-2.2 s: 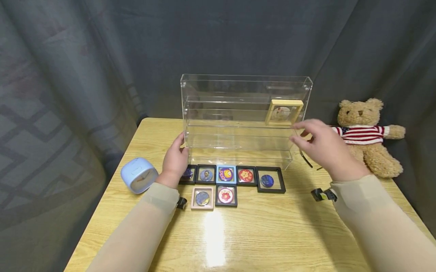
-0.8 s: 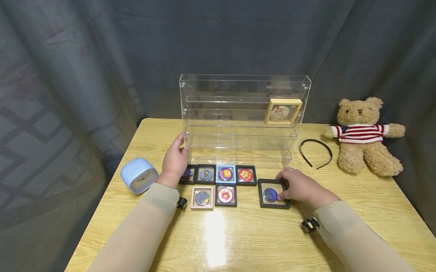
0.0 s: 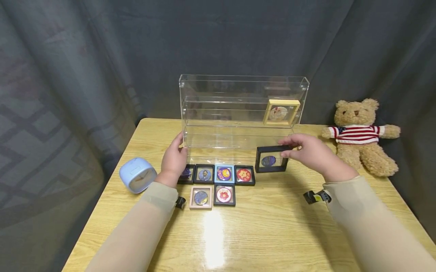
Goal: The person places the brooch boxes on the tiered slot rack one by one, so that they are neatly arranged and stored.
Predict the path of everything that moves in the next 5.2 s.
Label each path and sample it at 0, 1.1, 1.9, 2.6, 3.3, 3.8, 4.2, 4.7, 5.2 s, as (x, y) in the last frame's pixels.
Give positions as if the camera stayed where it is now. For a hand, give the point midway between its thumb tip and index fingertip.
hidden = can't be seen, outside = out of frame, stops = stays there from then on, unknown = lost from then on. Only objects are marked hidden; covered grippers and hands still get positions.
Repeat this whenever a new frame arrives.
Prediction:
large black box with blue brooch: (272, 159) (254, 107) (250, 111) stops
black box with red and gold brooch: (245, 175) (245, 175) (245, 175) (244, 175) (246, 181) (248, 182) (248, 180) (241, 119) (227, 101)
right hand: (283, 149) (267, 97) (266, 108) (250, 179) (255, 192) (251, 184) (253, 174) (250, 111) (235, 91)

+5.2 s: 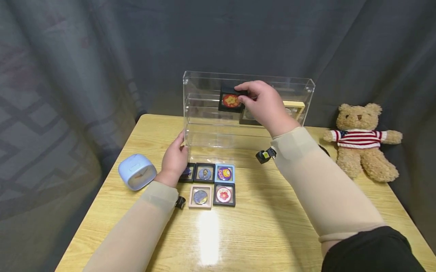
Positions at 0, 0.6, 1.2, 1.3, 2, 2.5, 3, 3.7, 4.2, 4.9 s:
black box with red and gold brooch: (232, 100) (254, 117) (281, 134) (281, 135) (280, 141) (284, 140) stops
black box with white and red brooch: (224, 195) (224, 195) (224, 195) (224, 195) (224, 195) (224, 195) (227, 198) (233, 202) (252, 155) (261, 122)
right hand: (240, 90) (261, 111) (287, 129) (287, 132) (287, 136) (232, 187) (230, 199) (237, 204) (258, 158) (270, 121)

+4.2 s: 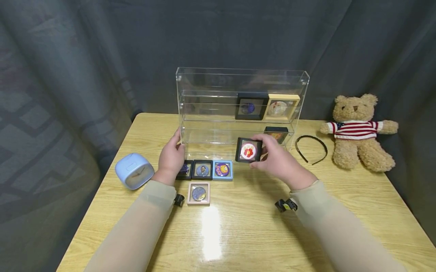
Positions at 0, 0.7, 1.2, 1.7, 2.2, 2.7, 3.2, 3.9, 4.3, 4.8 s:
black box with white and red brooch: (249, 150) (256, 117) (256, 119) (257, 129) (256, 133) (253, 130) stops
light blue brooch box: (223, 169) (223, 169) (223, 169) (223, 169) (223, 169) (223, 169) (226, 175) (231, 178) (233, 180) (238, 140)
right hand: (254, 153) (265, 116) (266, 118) (267, 126) (267, 130) (236, 166) (233, 189) (234, 180) (236, 174) (246, 134)

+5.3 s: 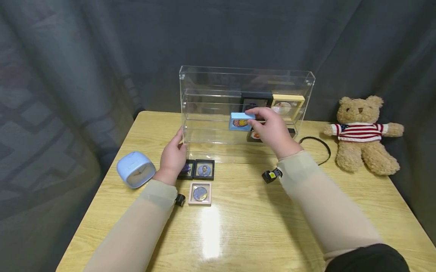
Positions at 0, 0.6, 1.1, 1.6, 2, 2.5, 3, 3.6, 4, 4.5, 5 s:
light blue brooch box: (241, 122) (238, 132) stops
pale pink brooch box: (200, 193) (200, 193) (200, 193) (200, 193) (201, 196) (198, 202) (198, 202) (208, 187) (221, 146) (219, 117) (216, 131)
right hand: (250, 116) (247, 129) (239, 140) (208, 189) (209, 196) (209, 199) (201, 201) (212, 188) (228, 143) (229, 112) (223, 125)

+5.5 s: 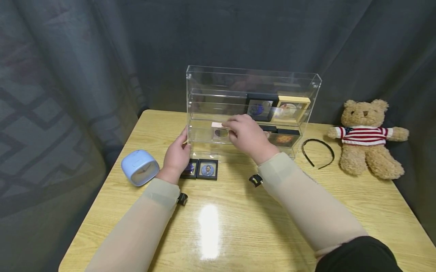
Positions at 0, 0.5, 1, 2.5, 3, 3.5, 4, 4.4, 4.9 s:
black box with gray-blue brooch: (208, 169) (207, 169) (212, 178) (200, 118) (199, 120) (199, 122) (198, 123) (198, 123) (216, 115)
right hand: (229, 128) (213, 174) (219, 189) (205, 113) (204, 114) (203, 116) (204, 117) (205, 117) (225, 110)

